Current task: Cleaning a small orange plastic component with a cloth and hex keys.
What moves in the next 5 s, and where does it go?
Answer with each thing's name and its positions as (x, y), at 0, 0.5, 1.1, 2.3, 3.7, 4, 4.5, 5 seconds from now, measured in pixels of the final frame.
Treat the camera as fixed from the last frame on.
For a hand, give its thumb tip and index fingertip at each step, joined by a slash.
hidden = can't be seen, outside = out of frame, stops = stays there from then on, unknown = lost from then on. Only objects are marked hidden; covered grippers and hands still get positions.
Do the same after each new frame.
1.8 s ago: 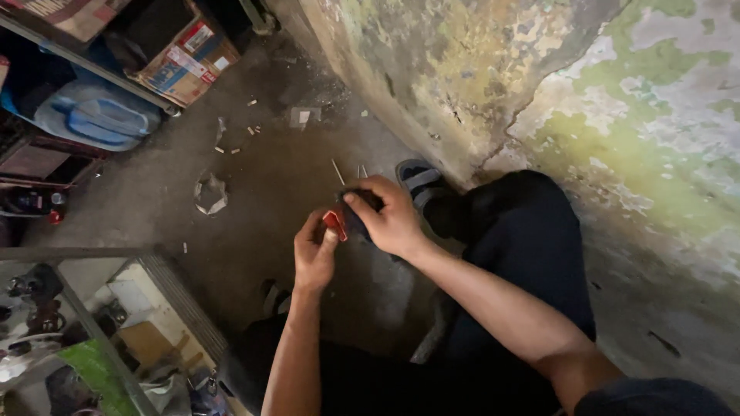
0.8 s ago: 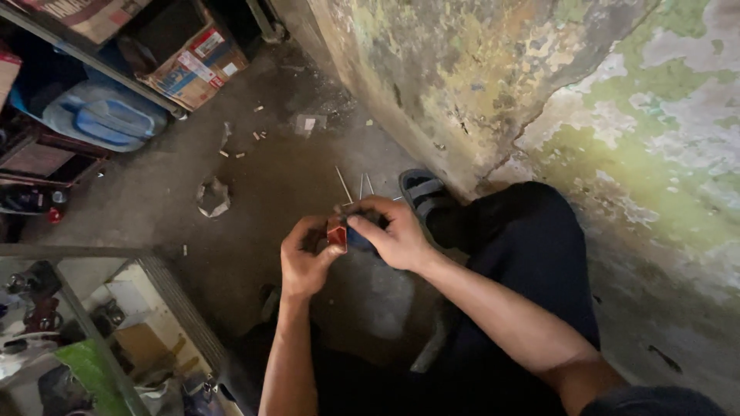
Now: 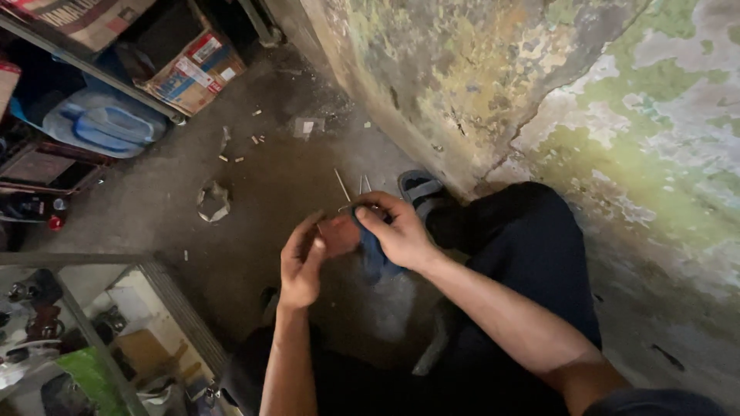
small orange plastic hex key holder: (339, 235) (331, 225) (341, 232) (342, 236) (332, 230) (339, 233) (326, 224) (309, 220)
dark blue cloth: (373, 247) (364, 232) (368, 234) (373, 229) (366, 244) (369, 231) (366, 244) (359, 227)
left hand: (328, 244)/(320, 212) (320, 227)/(325, 214) (322, 229)/(321, 213) (336, 240)/(331, 221) (327, 242)/(319, 221) (335, 247)/(327, 226) (321, 237)/(305, 210) (302, 231)/(285, 206)
right hand: (357, 215)/(352, 209) (348, 225)/(349, 216) (352, 221)/(353, 212) (359, 218)/(364, 208) (353, 223)/(347, 210) (361, 209)/(355, 208) (356, 218)/(356, 209) (345, 228)/(348, 217)

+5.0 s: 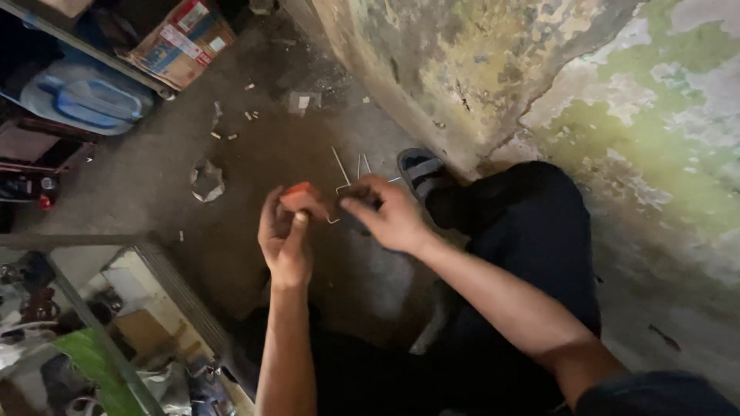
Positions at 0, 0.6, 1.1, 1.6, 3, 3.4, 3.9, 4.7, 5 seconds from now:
small orange plastic hex key holder: (304, 200) (297, 199) (320, 208) (322, 208) (329, 207) (321, 204) (334, 204) (343, 230) (338, 225)
dark blue cloth: (357, 208) (375, 241) (365, 211) (360, 228) (367, 235) (369, 213) (357, 207) (366, 257) (360, 231)
left hand: (297, 211)/(279, 185) (296, 212)/(286, 186) (327, 221)/(317, 193) (319, 219)/(308, 192) (337, 218)/(323, 199) (335, 220)/(327, 199) (344, 222)/(319, 186) (348, 251)/(335, 207) (348, 244)/(330, 201)
right hand: (342, 209)/(346, 198) (342, 212)/(342, 206) (339, 218)/(345, 205) (349, 207)/(354, 197) (356, 199)/(354, 197) (350, 199)/(357, 193) (360, 198)/(366, 165) (365, 252)/(325, 191) (360, 242)/(348, 163)

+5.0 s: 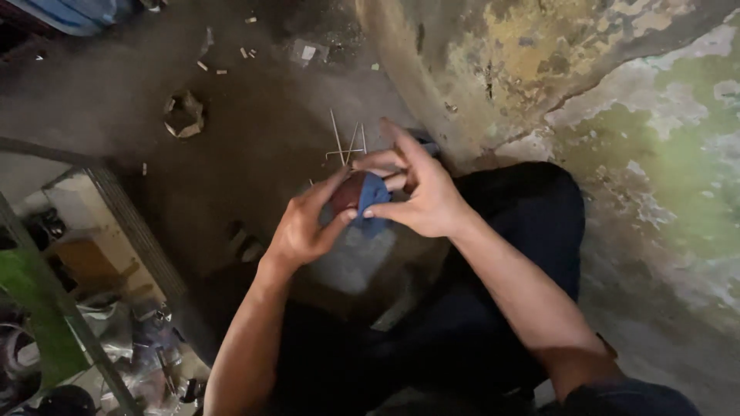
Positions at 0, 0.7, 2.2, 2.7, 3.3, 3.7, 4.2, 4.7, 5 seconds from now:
small orange plastic hex key holder: (348, 194) hidden (311, 169) (302, 161) (331, 163) (343, 169) (342, 177) (350, 178) (353, 175)
dark blue cloth: (372, 205) (339, 229) (346, 203) (389, 174) (365, 190) (375, 184) (370, 188) (381, 193) (380, 193)
left hand: (354, 216)/(345, 167) (331, 202)/(328, 182) (289, 167)/(314, 157) (279, 158)/(302, 146) (300, 158)/(323, 148) (328, 170)/(336, 161) (321, 169)/(332, 164) (366, 205)/(347, 162) (366, 199)/(342, 149)
right hand: (370, 217)/(374, 130) (349, 235)/(334, 227) (378, 191)/(382, 153) (383, 174)/(390, 141) (376, 183)/(389, 150) (375, 191)/(377, 159) (376, 198)/(361, 174) (399, 188)/(409, 124) (392, 194)/(403, 122)

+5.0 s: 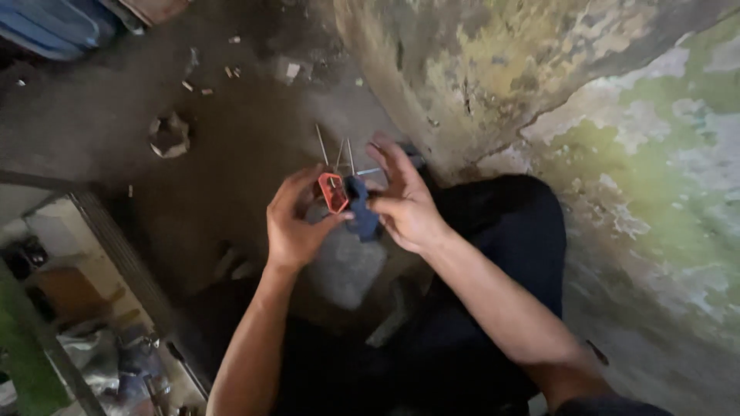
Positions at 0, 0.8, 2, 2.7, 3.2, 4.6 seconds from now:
small orange plastic hex key holder: (333, 192) (343, 198) (359, 218) (349, 215) (353, 204) (327, 186)
dark blue cloth: (361, 208) (364, 202) (378, 234) (357, 252) (331, 253) (329, 242)
left hand: (347, 215)/(320, 166) (346, 210)/(341, 180) (365, 249)/(338, 166) (350, 243)/(326, 166) (348, 225)/(324, 162) (331, 199)/(306, 156)
right hand: (373, 209)/(380, 137) (369, 220)/(376, 154) (433, 177)/(413, 116) (427, 198)/(392, 132) (425, 238)/(429, 120) (415, 234)/(403, 132)

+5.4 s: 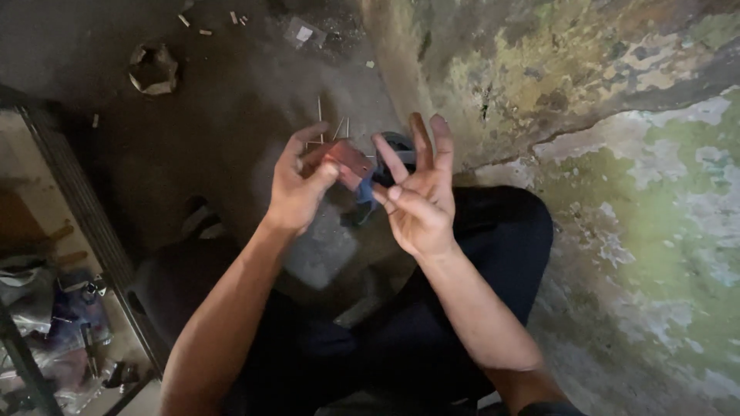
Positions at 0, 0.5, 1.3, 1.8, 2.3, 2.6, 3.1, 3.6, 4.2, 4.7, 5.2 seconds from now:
small orange plastic hex key holder: (348, 165) (355, 172) (349, 178) (357, 175) (365, 191) (358, 183) (333, 192) (360, 227) (337, 198) (309, 167) (327, 153)
dark blue cloth: (363, 199) (362, 217) (346, 213) (363, 214) (376, 217) (364, 210) (383, 186) (380, 189) (344, 155) (338, 142) (367, 181)
left hand: (328, 161)/(325, 127) (347, 172)/(333, 137) (343, 168)/(333, 139) (359, 181)/(339, 146) (360, 224)/(341, 141) (353, 219)/(329, 130) (308, 208)/(306, 115) (346, 247)/(370, 207) (324, 211)/(335, 164) (288, 183)/(312, 130) (306, 148)/(306, 115)
right hand: (397, 192)/(436, 120) (372, 195)/(423, 123) (351, 221)/(381, 154) (348, 226)/(388, 157) (474, 168)/(426, 122) (479, 161)/(428, 120) (447, 172)/(430, 122) (425, 165)/(414, 125) (361, 188)/(362, 170) (361, 200)/(368, 191) (387, 171)/(381, 165)

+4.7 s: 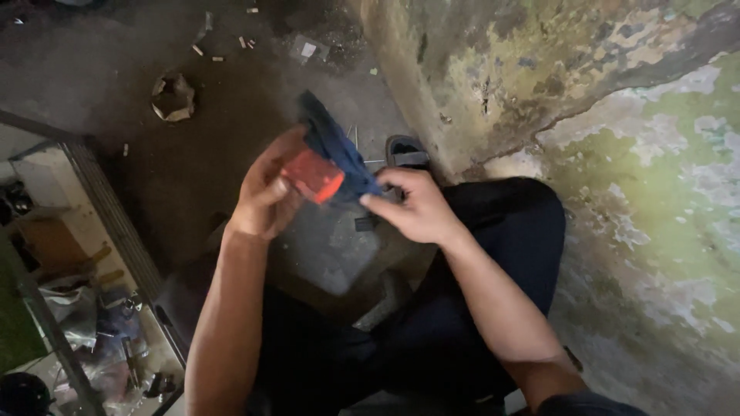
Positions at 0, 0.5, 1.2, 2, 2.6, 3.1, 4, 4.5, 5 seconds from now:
small orange plastic hex key holder: (312, 176) (331, 162) (321, 180) (319, 181) (331, 180) (335, 181) (346, 187) stops
dark blue cloth: (340, 150) (371, 185) (341, 203) (357, 195) (356, 201) (361, 197) (366, 208) (359, 226) (352, 226)
left hand: (292, 192)/(314, 141) (309, 158)/(309, 128) (307, 175)/(311, 158) (284, 182)/(301, 156) (311, 186)/(314, 141) (323, 196)/(288, 131) (341, 218)/(302, 133) (342, 215)/(303, 129) (340, 226)/(295, 125)
right hand: (367, 203)/(373, 194) (388, 174)/(383, 168) (351, 194)/(346, 179) (364, 201)/(378, 169) (358, 209)/(369, 163) (358, 217)/(357, 151) (367, 222)/(385, 155) (377, 222)/(370, 153) (405, 203)/(361, 154)

